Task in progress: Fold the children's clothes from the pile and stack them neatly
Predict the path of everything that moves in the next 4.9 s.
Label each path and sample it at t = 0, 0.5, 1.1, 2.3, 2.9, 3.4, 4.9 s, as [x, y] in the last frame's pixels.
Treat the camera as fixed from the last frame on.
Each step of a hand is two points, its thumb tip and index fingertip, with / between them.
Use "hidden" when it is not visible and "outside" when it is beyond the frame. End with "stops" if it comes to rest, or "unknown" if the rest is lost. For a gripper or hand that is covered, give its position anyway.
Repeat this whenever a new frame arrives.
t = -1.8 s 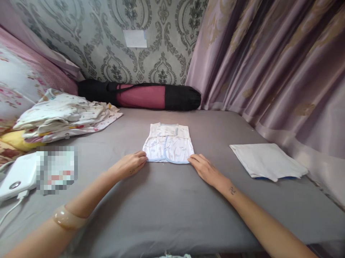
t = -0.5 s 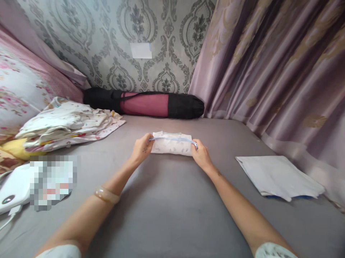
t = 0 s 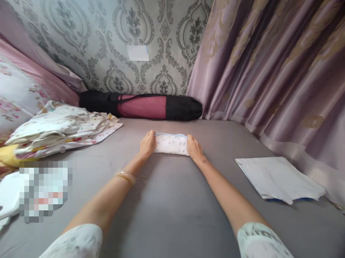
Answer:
left hand: [154, 137]/[156, 135] [154, 136]/[155, 135] [152, 135]/[152, 136] [169, 143]/[165, 137] [166, 144]/[162, 137] [162, 142]/[158, 135] [153, 140]/[156, 136]
right hand: [189, 141]/[186, 138] [188, 139]/[189, 138] [190, 137]/[190, 140] [170, 145]/[168, 139] [173, 146]/[174, 139] [180, 143]/[183, 135] [167, 144]/[168, 138]

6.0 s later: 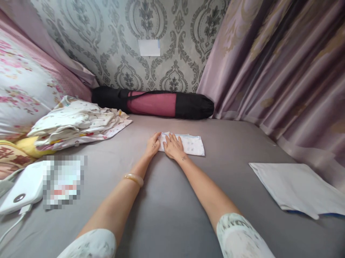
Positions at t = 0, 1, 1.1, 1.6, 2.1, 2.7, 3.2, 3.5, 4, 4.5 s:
left hand: [157, 140]/[162, 133] [155, 132]/[158, 130] [156, 133]/[159, 130] [169, 142]/[171, 137] [169, 143]/[171, 138] [171, 145]/[170, 138] [172, 145]/[168, 137] [166, 137]/[165, 138] [163, 136]/[165, 134] unknown
right hand: [164, 142]/[166, 135] [156, 142]/[157, 133] [158, 140]/[158, 132] [170, 144]/[170, 138] [176, 144]/[177, 137] [181, 143]/[182, 137] unknown

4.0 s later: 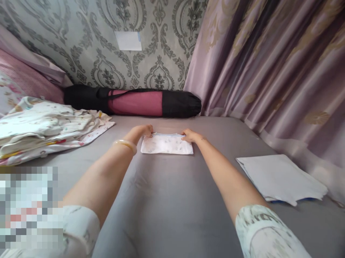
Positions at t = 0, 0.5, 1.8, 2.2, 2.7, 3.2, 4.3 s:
white baby top with blue trim: [167, 143] [168, 143] [169, 170] stops
right hand: [182, 139]/[180, 135] [182, 139]/[181, 136] [198, 175]/[190, 176] [195, 172]/[184, 166] [170, 168]/[167, 155] [171, 167]/[167, 155] [171, 165]/[171, 154]

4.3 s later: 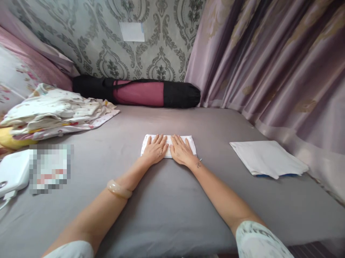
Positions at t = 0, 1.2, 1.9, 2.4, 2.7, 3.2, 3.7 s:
left hand: [167, 145]/[167, 137] [158, 141]/[155, 134] [153, 135]/[153, 130] [146, 132]/[150, 129] [141, 130]/[146, 128] [139, 129]/[144, 128] [136, 128]/[142, 127]
right hand: [171, 146]/[172, 137] [179, 142]/[183, 134] [174, 141]/[175, 133] [165, 143]/[166, 134] [162, 144]/[162, 136] [155, 144]/[157, 136] [142, 145]/[146, 136]

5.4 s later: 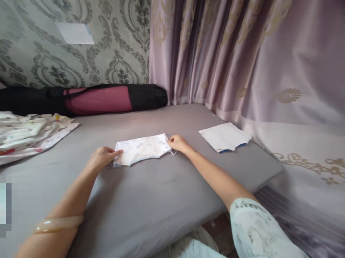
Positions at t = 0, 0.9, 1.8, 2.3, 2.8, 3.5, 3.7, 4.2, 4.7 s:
white baby top with blue trim: [143, 148] [151, 145] [217, 131] [222, 133] [220, 135] [218, 136] stops
left hand: [122, 151]/[115, 155] [134, 138]/[129, 143] [208, 132]/[206, 133] [217, 135]/[215, 137] [215, 137]/[214, 140] [214, 139]/[214, 142] [214, 140]/[213, 142] [212, 141]/[212, 141] [208, 138]/[208, 139]
right hand: [168, 141]/[169, 144] [173, 141]/[173, 141] [234, 121]/[233, 122] [240, 124]/[241, 123] [239, 129]/[240, 125] [234, 132]/[239, 127] [234, 133]/[237, 128] [234, 130]/[232, 130] [229, 128]/[229, 126]

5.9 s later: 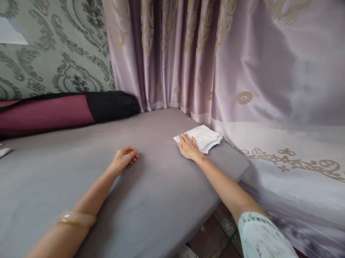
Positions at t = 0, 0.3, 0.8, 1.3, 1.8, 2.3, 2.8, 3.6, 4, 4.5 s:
cream baby garment with small print: hidden hidden outside outside outside outside outside [46, 146] [83, 143] [105, 142]
left hand: [139, 151]/[137, 152] [117, 154]/[115, 156] [102, 158]/[98, 153] [89, 159]/[96, 154] outside unknown
right hand: [178, 143]/[178, 136] [179, 144]/[178, 136] [151, 146]/[152, 139] [103, 161]/[107, 153] [102, 161]/[105, 153] [102, 161]/[105, 152] [102, 161]/[105, 152] [106, 155]/[104, 148] [80, 149]/[90, 135] [120, 125]/[117, 125]

